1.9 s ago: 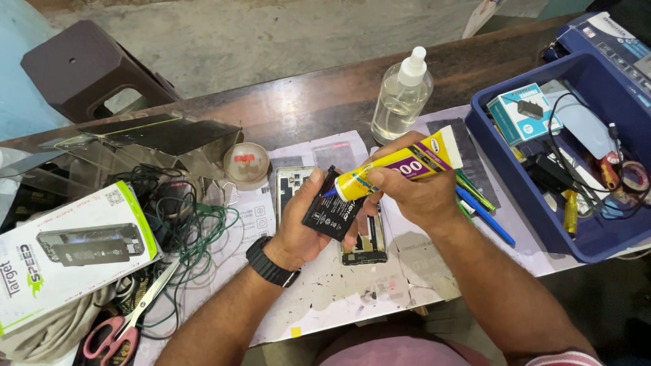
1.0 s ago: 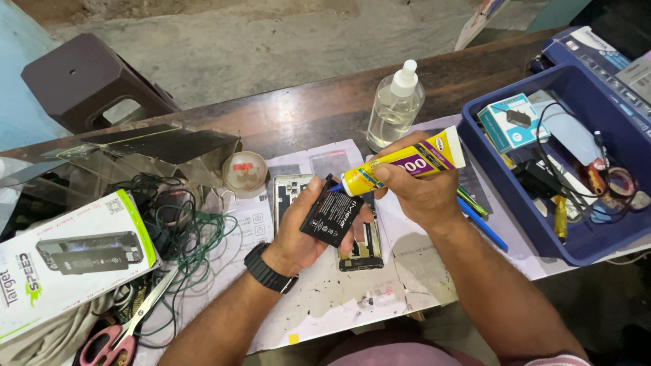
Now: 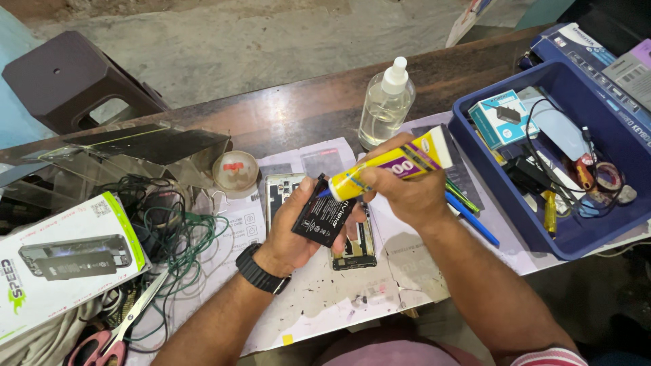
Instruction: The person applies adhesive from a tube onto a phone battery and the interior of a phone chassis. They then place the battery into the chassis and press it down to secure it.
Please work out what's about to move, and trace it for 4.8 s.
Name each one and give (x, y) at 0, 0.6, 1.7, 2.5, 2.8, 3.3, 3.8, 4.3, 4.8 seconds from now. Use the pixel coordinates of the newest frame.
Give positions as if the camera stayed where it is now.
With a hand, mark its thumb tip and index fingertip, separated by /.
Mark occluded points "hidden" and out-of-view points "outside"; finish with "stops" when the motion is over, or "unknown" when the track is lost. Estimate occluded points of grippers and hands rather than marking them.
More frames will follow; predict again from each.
yellow T7000 adhesive tube: (392, 166) (424, 150) (397, 204) (395, 205) (394, 205) (399, 200) (400, 198) (407, 190) (409, 186)
black phone battery: (324, 212) (324, 212) (316, 204) stops
left hand: (303, 177)/(354, 193) (303, 174)/(340, 191) (293, 169)/(328, 187) stops
right hand: (369, 174)/(374, 159) (418, 152)/(416, 140) (372, 216)/(376, 196) (368, 217)/(372, 197) (368, 218)/(371, 196) (371, 211)/(376, 193) (372, 209)/(378, 190) (379, 200)/(386, 183) (381, 197)/(390, 179)

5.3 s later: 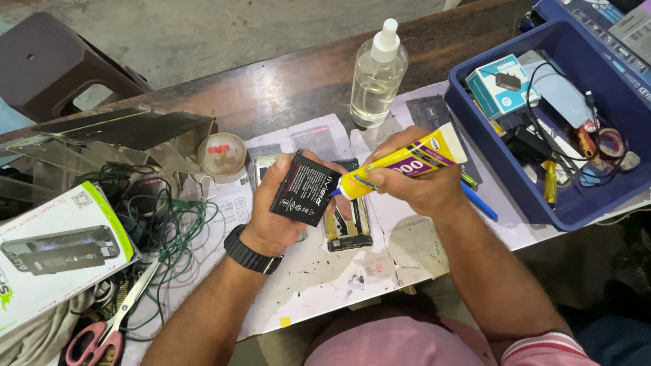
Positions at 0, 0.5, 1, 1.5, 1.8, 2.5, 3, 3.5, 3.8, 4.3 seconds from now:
yellow T7000 adhesive tube: (403, 164) (402, 166) (410, 160) (412, 160) (410, 164) (424, 148) (526, 138) (534, 157) (536, 166) (547, 172)
black phone battery: (305, 189) (306, 189) (308, 190) (309, 190) (309, 190) (310, 191) (347, 204) (405, 225) (421, 235) (421, 235)
left hand: (278, 154)/(317, 166) (279, 155)/(318, 170) (279, 155)/(318, 171) (281, 155)/(318, 171) (281, 156)/(319, 171) (280, 155)/(318, 169) (326, 167)/(361, 187) (401, 184)/(382, 199) (401, 181)/(394, 161) (440, 185)/(417, 176)
right hand: (374, 175)/(383, 157) (376, 178)/(385, 157) (382, 168)/(392, 150) (383, 168)/(393, 151) (382, 172)/(391, 155) (404, 155)/(412, 140) (570, 125)/(527, 131) (573, 141)/(537, 146) (571, 160)/(535, 153) (569, 170)/(542, 156)

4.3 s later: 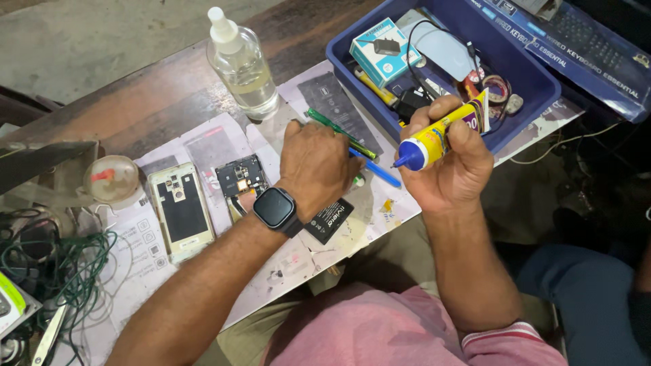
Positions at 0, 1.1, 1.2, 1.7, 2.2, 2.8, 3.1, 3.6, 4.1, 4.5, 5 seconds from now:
yellow T7000 adhesive tube: (444, 135) (376, 108) (355, 107) (312, 102) (310, 107) (310, 109) (312, 111) (338, 108) (324, 113) (317, 111) (319, 94)
small white tube cap: hidden (280, 144) (261, 146) (190, 152) (219, 151) (230, 150) (225, 153) (229, 144) (243, 138) (260, 150) (278, 164)
left hand: (363, 166)/(340, 161) (289, 145)/(285, 133) (269, 145)/(270, 131) (208, 155)/(219, 147) (235, 153)/(238, 147) (242, 156)/(244, 147) (242, 156)/(241, 151) (233, 149)/(232, 151) (241, 128)/(251, 157) (249, 133)/(250, 142) (280, 187)/(248, 140)
right hand: (462, 129)/(436, 120) (380, 114)/(364, 89) (363, 109)/(345, 91) (329, 99)/(303, 93) (326, 104)/(301, 98) (328, 109)/(301, 104) (327, 113)/(303, 99) (322, 125)/(326, 89) (301, 135)/(307, 104) (298, 128)/(298, 106) (306, 112)/(307, 87)

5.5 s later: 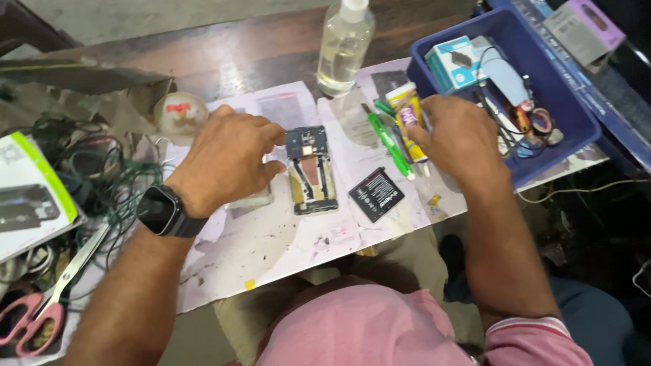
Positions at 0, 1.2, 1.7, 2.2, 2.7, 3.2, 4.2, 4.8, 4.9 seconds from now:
yellow T7000 adhesive tube: (409, 122) (423, 115) stops
black phone battery: (376, 194) (376, 194) (376, 194) (376, 194) (376, 194) (373, 184) (302, 161) (270, 140) (270, 140)
open phone chassis: (310, 170) (317, 159) (316, 157) (302, 143) (293, 134) (303, 152) (320, 156) stops
small white tube cap: (425, 170) hidden hidden hidden (441, 153) stops
left hand: (282, 168)/(279, 145) (311, 214)/(301, 190) (302, 154)/(290, 121) (299, 152)/(302, 132) (288, 146)/(288, 116) (301, 160)/(299, 134) (294, 167)/(286, 109) (263, 145)/(271, 94) (264, 146)/(270, 95)
right hand: (403, 132)/(418, 108) (329, 128)/(314, 105) (333, 121)/(320, 97) (372, 184)/(383, 139) (374, 218)/(402, 160) (368, 211)/(395, 152) (323, 194)/(333, 117) (442, 208)/(365, 128) (442, 194)/(379, 155)

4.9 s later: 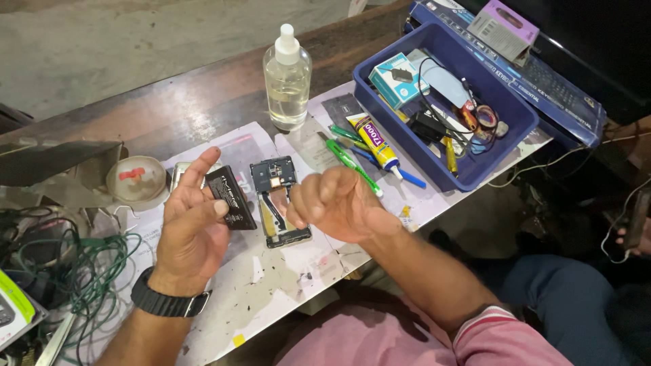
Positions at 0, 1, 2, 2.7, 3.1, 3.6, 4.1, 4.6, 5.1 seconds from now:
black phone battery: (228, 199) (254, 206) (325, 195) (307, 202) (313, 195) (318, 203) (286, 219) (287, 220) (287, 214)
left hand: (222, 208)/(220, 154) (242, 215)/(243, 161) (255, 207)/(237, 176) (263, 209)/(238, 195) (261, 196)/(265, 194) (255, 201)/(277, 178) (255, 201)/(279, 181) (267, 215)/(283, 184) (270, 227)/(278, 179)
right hand: (399, 224)/(332, 200) (278, 247)/(281, 187) (331, 229)/(328, 133) (324, 223)/(315, 147) (326, 216)/(317, 149) (322, 244)/(312, 162) (296, 246)/(263, 198) (297, 245)/(265, 196) (298, 224)/(287, 179)

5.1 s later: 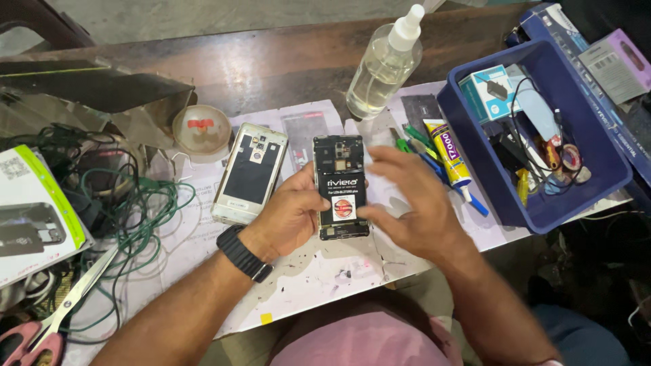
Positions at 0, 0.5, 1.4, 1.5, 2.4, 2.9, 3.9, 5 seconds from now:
open phone chassis: (341, 187) (336, 173) (336, 178) (338, 178) (339, 179) (345, 185) stops
left hand: (327, 206)/(346, 161) (324, 186)/(340, 152) (328, 174)/(341, 158) (326, 179)/(342, 155) (336, 184)/(343, 160) (346, 200)/(348, 175) stops
right hand: (362, 212)/(374, 165) (368, 204)/(364, 164) (357, 196)/(361, 167) (358, 196)/(362, 167) (361, 201)/(368, 166) (359, 204)/(357, 183) (362, 198)/(355, 193) (364, 201)/(357, 193)

